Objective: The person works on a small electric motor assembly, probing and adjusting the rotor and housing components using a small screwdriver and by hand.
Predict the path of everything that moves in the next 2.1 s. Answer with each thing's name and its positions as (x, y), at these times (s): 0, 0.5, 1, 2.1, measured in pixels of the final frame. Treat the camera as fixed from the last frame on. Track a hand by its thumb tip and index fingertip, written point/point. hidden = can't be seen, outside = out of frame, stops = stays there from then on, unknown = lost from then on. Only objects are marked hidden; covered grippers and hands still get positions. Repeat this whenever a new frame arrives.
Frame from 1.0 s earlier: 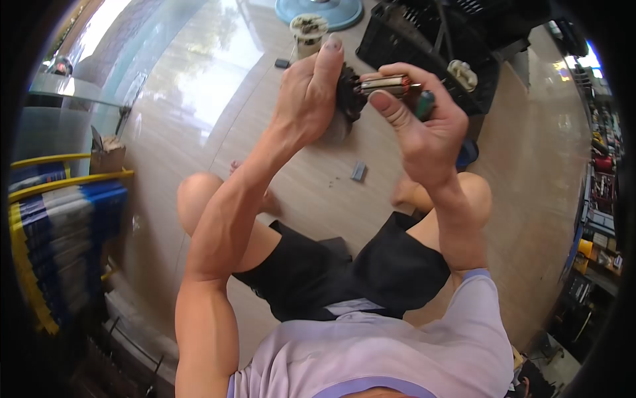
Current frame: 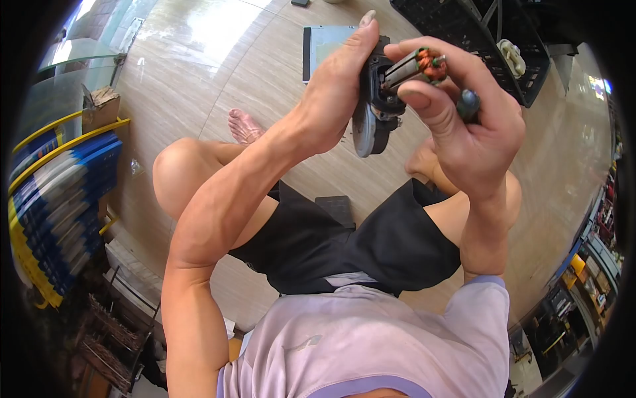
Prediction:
small motor assembly with copper-wound rotor: (386, 92) (399, 93) (402, 99) (404, 76)
small green-handled screwdriver: (468, 105) (469, 86) (463, 84) (508, 124)
left hand: (362, 15)/(404, 61) outside/(434, 57) outside/(448, 69) (372, 3)/(414, 15)
right hand: (409, 94)/(412, 44) (417, 82)/(414, 39) (410, 83)/(408, 44) (574, 232)/(512, 104)

